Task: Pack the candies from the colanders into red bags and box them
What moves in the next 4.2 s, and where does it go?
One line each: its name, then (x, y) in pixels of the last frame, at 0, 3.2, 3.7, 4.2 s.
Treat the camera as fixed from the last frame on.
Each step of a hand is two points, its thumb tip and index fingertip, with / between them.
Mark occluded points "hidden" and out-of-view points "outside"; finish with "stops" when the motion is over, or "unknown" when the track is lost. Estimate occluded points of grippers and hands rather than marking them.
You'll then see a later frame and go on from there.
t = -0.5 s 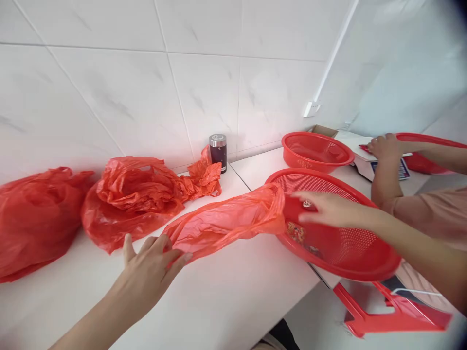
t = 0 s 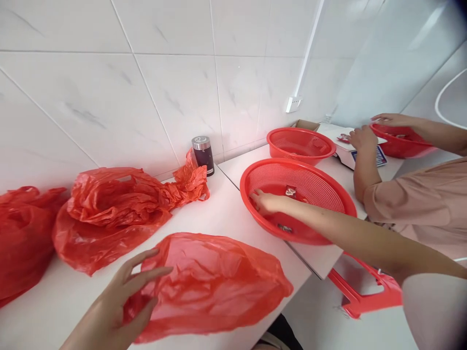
red plastic bag: (209, 285) (193, 311) (139, 279) (121, 349)
handful of wrapped candies: (271, 203) (202, 298) hidden hidden
right hand: (259, 218)/(253, 205) (247, 260)/(249, 261) (221, 177)/(210, 161) (185, 173)/(168, 139)

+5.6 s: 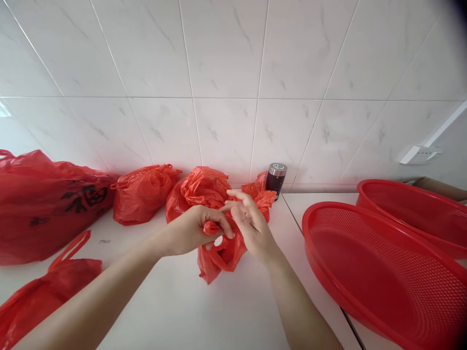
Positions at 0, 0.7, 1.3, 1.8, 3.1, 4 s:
red plastic bag: (221, 253) (216, 255) (224, 241) (220, 244) (219, 246) (229, 261)
left hand: (222, 232)/(229, 236) (205, 221)/(221, 208) (202, 227)/(211, 226) (196, 233)/(200, 242) (204, 235)/(206, 234) (213, 248)/(219, 248)
right hand: (230, 216)/(227, 199) (240, 200)/(243, 212) (255, 196)/(250, 206) unknown

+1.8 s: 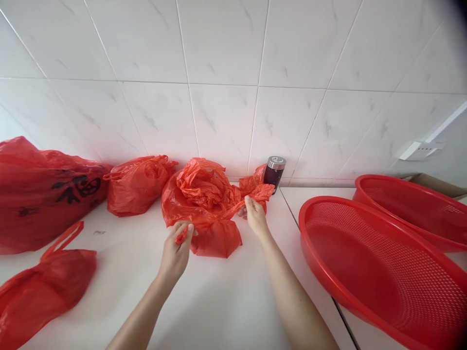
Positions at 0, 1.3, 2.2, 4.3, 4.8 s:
red plastic bag: (216, 236) (212, 239) (221, 253) (15, 299) outside
left hand: (192, 226)/(196, 234) (200, 228)/(203, 226) (209, 240)/(216, 240) (30, 271)/(30, 264) outside

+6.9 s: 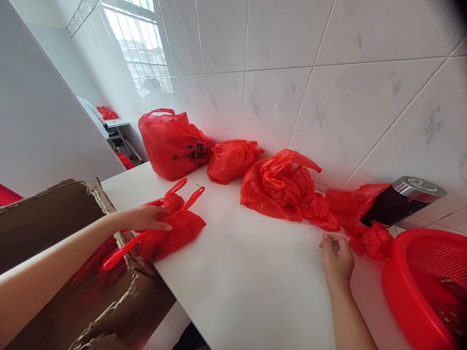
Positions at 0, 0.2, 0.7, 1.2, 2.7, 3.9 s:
red plastic bag: (172, 234) (165, 228) (158, 217) (198, 213) stops
red plastic bag: (165, 204) (165, 206) (164, 196) (171, 190) hidden hidden
red plastic bag: (373, 241) (373, 241) (373, 241) hidden (382, 293) (308, 278)
left hand: (170, 221)/(162, 215) (167, 217)/(159, 218) (169, 202)/(159, 199) (257, 239)/(264, 225) (309, 267)/(312, 281) (273, 254)/(286, 248)

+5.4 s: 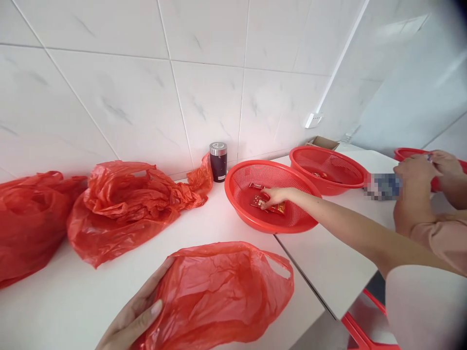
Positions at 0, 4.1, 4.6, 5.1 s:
red plastic bag: (219, 295) (144, 300) (137, 330) (124, 324)
left hand: (163, 295)/(168, 260) (79, 289)/(76, 245) outside (168, 244)/(176, 234)

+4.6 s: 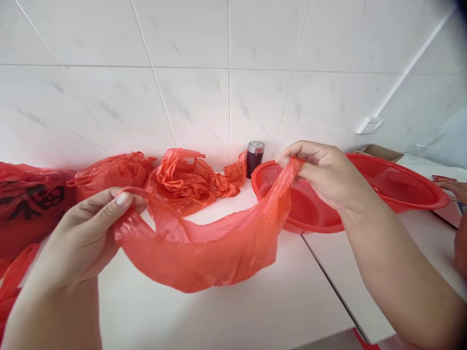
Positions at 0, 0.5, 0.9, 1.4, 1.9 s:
red plastic bag: (208, 248) (201, 242) (196, 234) (205, 225) (194, 232)
left hand: (133, 195)/(138, 202) (226, 203)/(228, 201) (202, 181)/(202, 203) (187, 198)/(200, 195) (168, 229)/(177, 238)
right hand: (275, 168)/(273, 173) (201, 185)/(200, 176) (205, 212)/(207, 212) (203, 187)/(194, 176) (221, 185)/(227, 196)

